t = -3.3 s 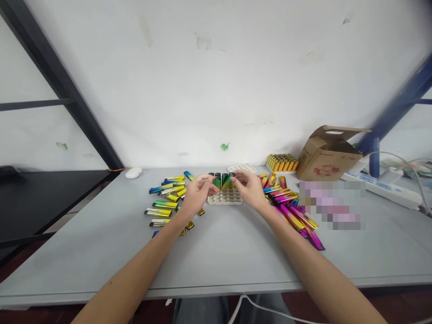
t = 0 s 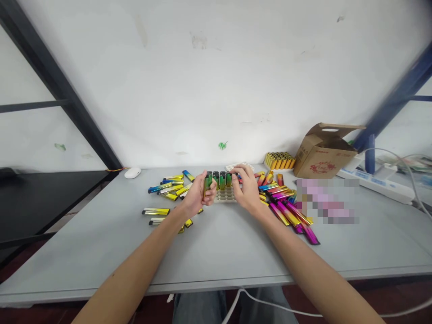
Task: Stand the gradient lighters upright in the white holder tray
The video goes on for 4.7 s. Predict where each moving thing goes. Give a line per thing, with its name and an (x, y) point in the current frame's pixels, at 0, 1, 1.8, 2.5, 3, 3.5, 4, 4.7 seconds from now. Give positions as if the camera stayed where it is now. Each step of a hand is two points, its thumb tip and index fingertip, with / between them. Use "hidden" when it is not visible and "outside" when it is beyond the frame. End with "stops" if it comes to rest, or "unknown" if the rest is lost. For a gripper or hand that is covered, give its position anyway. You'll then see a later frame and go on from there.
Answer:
green-yellow gradient lighter: (207, 184) (208, 185) (221, 187) (234, 174) (228, 181) stops
left hand: (208, 170)/(211, 188) (210, 178)/(210, 189) (226, 185)/(227, 183) (230, 191)/(233, 198) (238, 209)/(239, 209) (231, 199)/(231, 201) (184, 175)/(185, 172) (164, 189)/(167, 189)
right hand: (235, 176)/(230, 174) (234, 177)/(229, 173) (237, 173)/(230, 176) (237, 168)/(237, 166) (230, 181)/(227, 176) (233, 180)/(230, 176) (234, 177)/(231, 171) (242, 171)/(238, 169)

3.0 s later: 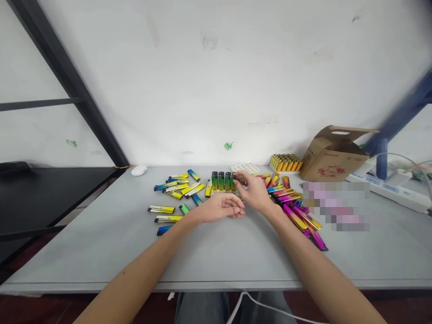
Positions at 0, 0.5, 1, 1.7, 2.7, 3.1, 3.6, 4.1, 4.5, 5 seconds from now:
left hand: (244, 210)/(245, 210) (238, 200)/(238, 202) (190, 174)/(191, 171) (169, 187)/(172, 187) (175, 176)/(176, 175) (166, 175)/(168, 173) (161, 174)/(163, 172) (155, 173)/(155, 170) (174, 180)/(177, 178) (170, 186)/(172, 186)
right hand: (236, 182)/(233, 177) (239, 181)/(236, 177) (240, 178)/(237, 172) (248, 172)/(244, 170) (213, 210)/(210, 213) (215, 208)/(213, 213) (216, 206)/(214, 210) stops

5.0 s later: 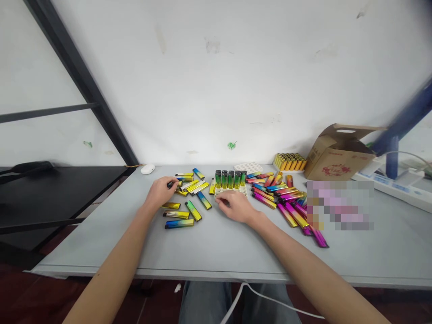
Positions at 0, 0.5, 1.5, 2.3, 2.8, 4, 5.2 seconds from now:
green-yellow gradient lighter: (193, 211) (194, 209) (243, 169) (249, 175) (245, 175) (243, 180) (244, 180)
left hand: (176, 183)/(178, 183) (175, 183)/(177, 183) (188, 170)/(190, 171) (205, 177)/(208, 179) (207, 178)/(210, 181) stops
right hand: (220, 202)/(219, 207) (200, 227)/(195, 221) (238, 169)/(238, 171) (248, 162)/(239, 169) (238, 171)/(236, 177) (241, 174)/(241, 185) (245, 181)/(242, 175)

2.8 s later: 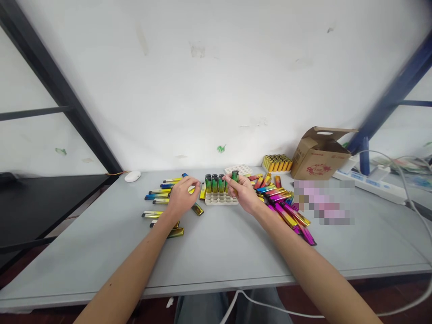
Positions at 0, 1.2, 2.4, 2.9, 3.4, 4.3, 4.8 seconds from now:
left hand: (197, 184)/(200, 187) (197, 185)/(200, 188) (198, 185)/(200, 188) (198, 185)/(200, 187) (209, 197)/(204, 191) (202, 197)/(202, 186) (200, 198)/(204, 191)
right hand: (227, 175)/(226, 181) (231, 178)/(232, 189) (235, 184)/(232, 179) (237, 180)/(236, 174) (228, 201)/(237, 182) (228, 201)/(235, 185) (228, 201)/(234, 185)

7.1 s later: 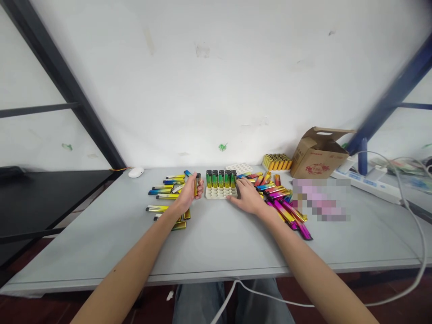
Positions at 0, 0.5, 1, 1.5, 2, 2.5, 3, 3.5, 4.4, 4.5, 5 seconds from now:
silver-yellow gradient lighter: (197, 184) (197, 184) (199, 182) (207, 183) (210, 183) stops
left hand: (199, 171)/(201, 185) (199, 176)/(200, 184) (198, 173)/(203, 179) (209, 181)/(209, 181) (209, 183)/(208, 179) (213, 186)/(208, 185) (216, 185)/(207, 185) (214, 182)/(206, 180) (213, 182)/(207, 188) (214, 183)/(208, 189) (216, 186)/(206, 189)

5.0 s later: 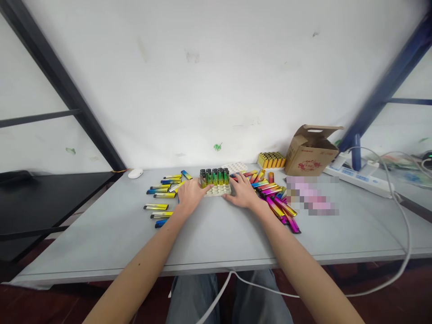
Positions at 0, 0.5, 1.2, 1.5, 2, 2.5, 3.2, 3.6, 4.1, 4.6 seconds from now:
silver-yellow gradient lighter: hidden (193, 188) (191, 188) (189, 181) (204, 183) (218, 184) (232, 179) (234, 177) (238, 182) (235, 182)
left hand: (210, 185)/(201, 188) (193, 179)/(191, 176) (192, 191)/(189, 192) (188, 182)/(189, 183) (205, 187)/(202, 183) (205, 186)/(202, 178) (195, 183)/(196, 186) (206, 196)/(207, 197) (213, 204)/(215, 203) (213, 204)/(215, 202)
right hand: (224, 195)/(229, 178) (236, 187)/(233, 181) (235, 187)/(234, 181) (235, 180)/(236, 174) (219, 190)/(214, 175) (216, 188)/(216, 185) (226, 179)/(226, 178) (235, 172)/(231, 175) (239, 170)/(237, 177) (234, 172)/(233, 178)

